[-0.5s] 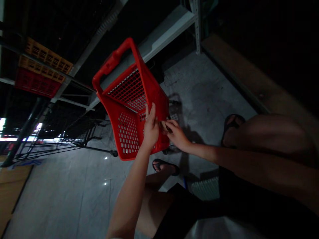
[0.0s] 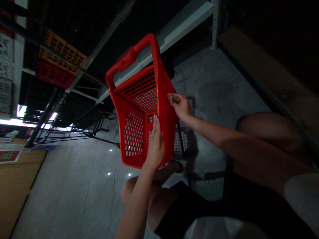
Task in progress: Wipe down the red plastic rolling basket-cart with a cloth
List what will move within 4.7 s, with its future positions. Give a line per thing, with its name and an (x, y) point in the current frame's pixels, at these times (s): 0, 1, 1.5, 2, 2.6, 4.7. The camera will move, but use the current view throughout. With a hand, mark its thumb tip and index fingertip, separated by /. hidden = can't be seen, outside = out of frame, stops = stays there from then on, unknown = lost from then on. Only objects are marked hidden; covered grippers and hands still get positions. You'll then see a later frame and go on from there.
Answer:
beige cloth: (173, 99) (163, 130) (164, 116) (162, 151) (171, 103) (171, 125)
left hand: (160, 134)/(157, 117) (155, 132)/(151, 118) (155, 131)/(151, 117) (153, 132)/(150, 118) (155, 136)/(152, 121) (152, 141)/(156, 121)
right hand: (173, 101)/(171, 95) (163, 135)/(162, 135) (165, 119)/(164, 116) (163, 150)/(160, 150) (170, 108)/(169, 106) (171, 125)/(170, 122)

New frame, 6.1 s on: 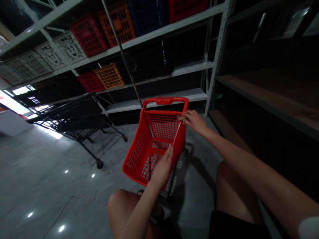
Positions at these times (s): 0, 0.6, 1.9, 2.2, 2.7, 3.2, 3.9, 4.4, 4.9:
red plastic basket-cart: (157, 143) (158, 145) (178, 138) (186, 135) (191, 135) (193, 136) (187, 140) (189, 136) (188, 134)
beige cloth: (181, 119) (178, 137) (205, 140) (209, 151) (228, 139) (209, 131) (221, 135) (184, 133) (225, 129)
left hand: (166, 167)/(173, 146) (163, 164)/(175, 151) (197, 139)/(195, 137) (199, 146)/(192, 142) (186, 137)/(186, 143) (176, 136)/(179, 142) (174, 139)/(170, 145) (175, 133)/(171, 138) (169, 131)/(166, 136)
right hand: (185, 120)/(181, 119) (177, 136)/(176, 137) (206, 139)/(201, 136) (212, 151)/(201, 149) (228, 127)/(216, 128) (202, 130)/(197, 129) (219, 137)/(210, 133) (188, 138)/(179, 127) (228, 131)/(221, 126)

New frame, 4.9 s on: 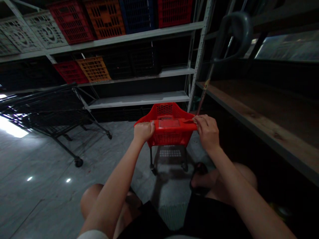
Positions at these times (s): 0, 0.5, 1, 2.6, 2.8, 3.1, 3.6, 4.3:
red plastic basket-cart: (168, 126) (169, 126) (168, 127) (168, 127) (164, 127) (160, 126) (158, 129) (155, 129)
beige cloth: (195, 121) (165, 122) (172, 128) (167, 133) (159, 132) (163, 129) (149, 131) (162, 133)
left hand: (152, 122)/(150, 128) (155, 122)/(152, 128) (170, 133)/(168, 122) (161, 137)/(166, 130) (152, 135)/(159, 131) (159, 133)/(164, 130) (147, 134)/(150, 130) (158, 144)/(161, 134)
right hand: (197, 122)/(193, 118) (166, 125)/(161, 119) (182, 111)/(173, 107) (195, 117)/(193, 120) (191, 113)/(190, 116) (168, 128)/(165, 130) (180, 125)/(181, 133) (184, 121)/(188, 129)

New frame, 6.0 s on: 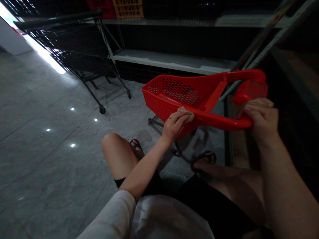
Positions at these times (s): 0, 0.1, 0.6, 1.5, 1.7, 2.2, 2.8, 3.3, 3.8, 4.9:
red plastic basket-cart: (189, 103) (189, 102) (191, 102) (192, 103) (192, 102) (193, 102) (194, 103) (196, 102) (197, 97) (197, 97)
beige cloth: (186, 114) (188, 115) (172, 107) (183, 111) (192, 116) (183, 100) (197, 105) (173, 99) (196, 112) (198, 124)
left hand: (185, 121)/(190, 115) (187, 121)/(191, 116) (172, 109)/(174, 107) (183, 114)/(186, 110) (194, 120)/(197, 114) (174, 105)/(182, 99) (186, 108)/(194, 103) (167, 103)/(172, 99) (193, 126)/(200, 117) (198, 124)/(205, 120)
right hand: (243, 106)/(240, 119) (244, 108)/(241, 120) (245, 108)/(242, 118) (247, 108)/(244, 118) (249, 109)/(247, 118) (247, 109)/(246, 115) (223, 110)/(227, 119) (246, 107)/(245, 111) (240, 103)/(243, 109) (240, 102)/(241, 104)

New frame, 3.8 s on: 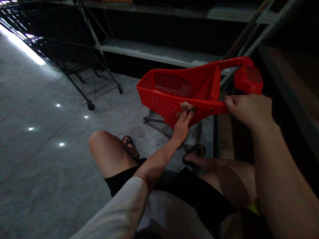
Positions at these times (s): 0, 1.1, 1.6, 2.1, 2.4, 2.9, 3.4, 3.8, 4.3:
beige cloth: (186, 108) (188, 119) (171, 124) (184, 127) (185, 122) (181, 121) (176, 129) (171, 126) (184, 108)
left hand: (183, 122)/(190, 113) (188, 120)/(195, 116) (175, 132)/(181, 132) (183, 124)/(186, 123) (184, 131)/(188, 125) (180, 125)/(184, 121) (177, 131)/(179, 129) (177, 131)/(176, 131) (183, 110)/(187, 108)
right hand: (226, 99)/(228, 104) (226, 97)/(227, 99) (224, 93)/(226, 99) (222, 96)/(220, 96) (221, 95)/(223, 98) (222, 95)/(224, 98) (222, 99)/(225, 100) (222, 99)/(225, 98) (223, 99)/(227, 101)

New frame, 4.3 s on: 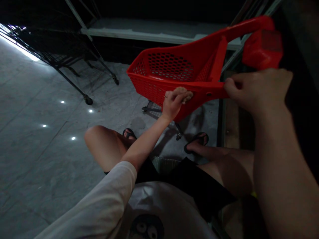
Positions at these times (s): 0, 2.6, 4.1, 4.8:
beige cloth: (183, 94) (166, 83) (137, 88) (148, 89)
left hand: (183, 98)/(187, 95) (166, 100)/(168, 95) (141, 90)/(137, 87) (151, 93)/(147, 89)
right hand: (231, 80)/(236, 81) (175, 86)/(177, 92) (170, 86)/(178, 89) (169, 86)/(178, 90)

